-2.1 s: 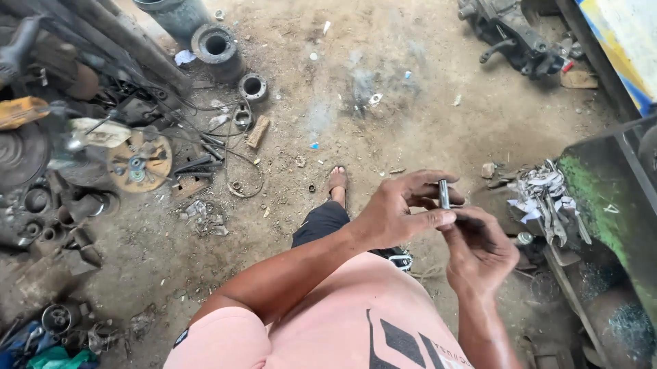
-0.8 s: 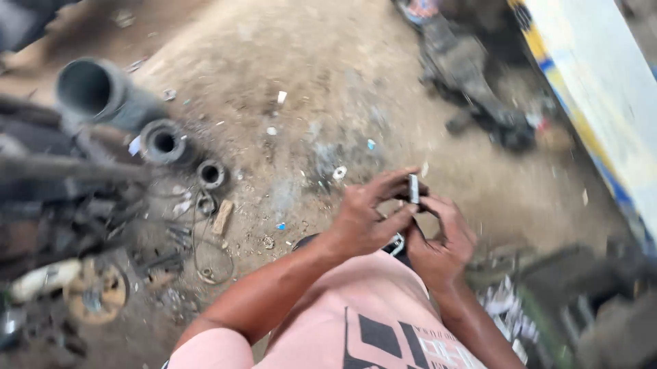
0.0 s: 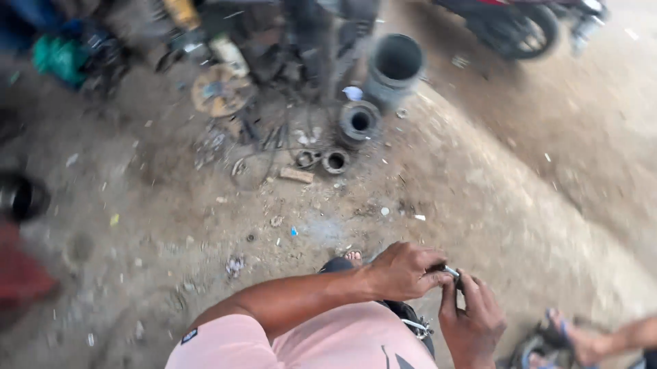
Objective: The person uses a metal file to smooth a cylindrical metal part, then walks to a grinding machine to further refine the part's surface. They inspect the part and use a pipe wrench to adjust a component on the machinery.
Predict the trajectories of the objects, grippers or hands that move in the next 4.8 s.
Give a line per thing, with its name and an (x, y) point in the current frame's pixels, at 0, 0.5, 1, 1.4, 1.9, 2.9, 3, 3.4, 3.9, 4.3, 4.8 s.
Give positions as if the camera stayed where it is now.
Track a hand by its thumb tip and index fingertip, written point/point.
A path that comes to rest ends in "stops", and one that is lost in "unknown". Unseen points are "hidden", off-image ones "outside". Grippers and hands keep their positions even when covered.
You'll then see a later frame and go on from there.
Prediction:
small cylindrical metal part with flat tab: (452, 272) (345, 180) (297, 199) (284, 185) (365, 64) (364, 165) (362, 191) (326, 301) outside outside outside
left hand: (447, 274)/(439, 268) (346, 179)/(340, 188) (299, 194)/(298, 194) (292, 187)/(282, 186) (376, 69)/(365, 67) (371, 160)/(370, 163) (367, 189)/(367, 188) (333, 303)/(327, 299) outside outside outside
right hand: (451, 273)/(455, 270) (353, 178)/(350, 173) (301, 185)/(297, 187) (290, 177)/(279, 172) (372, 69)/(364, 65) (365, 157)/(355, 164) (365, 180)/(354, 188) (320, 286)/(325, 284) outside outside outside

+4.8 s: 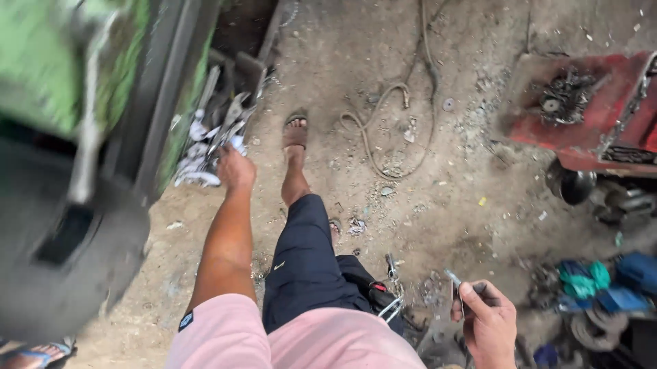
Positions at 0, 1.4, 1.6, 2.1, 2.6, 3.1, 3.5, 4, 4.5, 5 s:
small cylindrical metal part with flat tab: (454, 280) outside outside outside outside outside outside outside outside outside
silver locking pliers: (228, 125) (621, 320) outside outside outside outside outside outside outside outside
left hand: (243, 159)/(230, 143) (606, 339)/(601, 311) outside outside outside outside outside outside outside outside
right hand: (463, 285)/(464, 298) outside outside outside outside outside outside outside outside outside

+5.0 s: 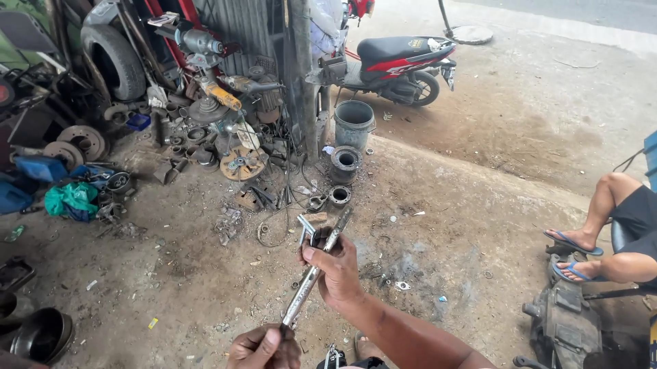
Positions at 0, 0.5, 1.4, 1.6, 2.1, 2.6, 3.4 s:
silver locking pliers: (318, 263) (317, 256) (331, 262) (329, 264) (333, 269) stops
left hand: (280, 328)/(290, 329) (283, 326)/(286, 323) (293, 337)/(295, 336) (293, 340)/(286, 332) (293, 342)/(288, 331) (295, 340)/(294, 327) (305, 338)/(296, 333)
right hand: (306, 253)/(313, 246) (305, 244)/(312, 235) (318, 254)/(317, 245) (320, 254)/(320, 244) (323, 261)/(320, 248) (327, 257)/(325, 240) (325, 260)/(323, 242)

